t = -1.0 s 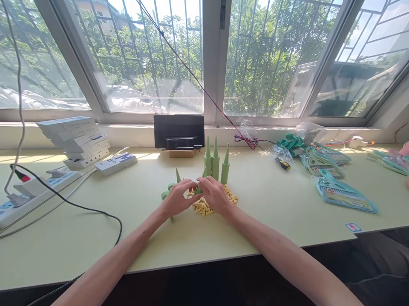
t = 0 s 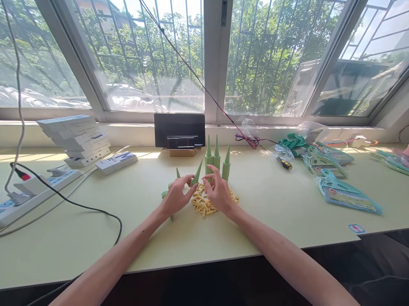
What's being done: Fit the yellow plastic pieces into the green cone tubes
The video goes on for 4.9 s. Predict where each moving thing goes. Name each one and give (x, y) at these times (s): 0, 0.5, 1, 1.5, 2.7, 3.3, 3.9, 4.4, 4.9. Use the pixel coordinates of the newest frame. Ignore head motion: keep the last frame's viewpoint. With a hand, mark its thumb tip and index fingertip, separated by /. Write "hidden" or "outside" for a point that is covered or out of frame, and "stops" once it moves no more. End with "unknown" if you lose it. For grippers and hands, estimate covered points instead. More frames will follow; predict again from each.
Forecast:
right hand: (205, 181)/(205, 167) (197, 197)/(197, 196) (193, 207)/(197, 199) (195, 211)/(194, 199) (198, 201)/(194, 200) (200, 188)/(198, 188) (204, 181)/(202, 175) (203, 182)/(202, 178) (202, 184)/(201, 180)

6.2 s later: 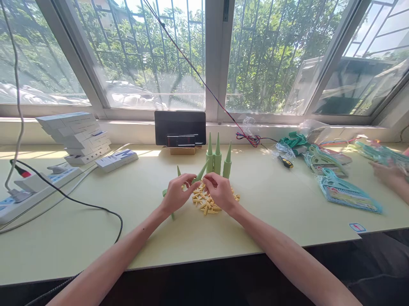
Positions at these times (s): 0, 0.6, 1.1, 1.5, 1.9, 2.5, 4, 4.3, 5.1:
right hand: (205, 180)/(202, 184) (200, 183)/(203, 179) (202, 182)/(202, 179) (202, 183)/(203, 180) (203, 183)/(203, 183) (203, 182)/(204, 187) (206, 179)/(211, 191) stops

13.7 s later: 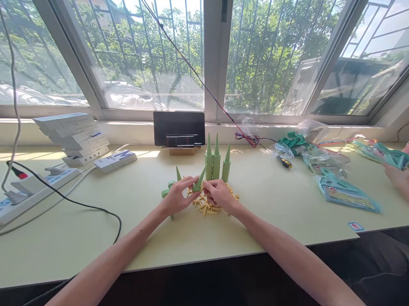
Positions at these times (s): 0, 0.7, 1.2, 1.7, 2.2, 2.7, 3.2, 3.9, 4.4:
left hand: (200, 191)/(204, 180) (200, 192)/(197, 191) (200, 192)/(203, 181) (200, 191)/(204, 181) (200, 191)/(201, 184) (201, 191)/(202, 183) (201, 190)/(205, 178) (198, 186)/(203, 186) (198, 185)/(199, 191)

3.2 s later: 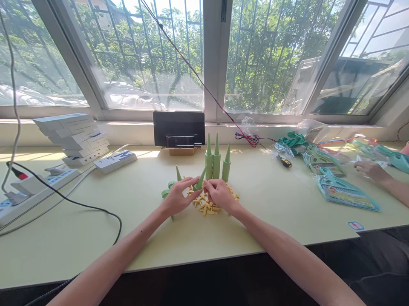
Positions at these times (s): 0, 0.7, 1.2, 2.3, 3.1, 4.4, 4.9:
left hand: (201, 190)/(205, 178) (198, 186)/(203, 186) (198, 185)/(200, 191) (198, 184)/(191, 197) (198, 185)/(190, 196) (199, 184)/(194, 193) (197, 183)/(199, 186)
right hand: (204, 181)/(208, 194) (203, 183)/(209, 195) (203, 185)/(212, 193) (203, 184)/(212, 193) (203, 184)/(211, 193) (202, 183)/(211, 193) (196, 190)/(199, 190)

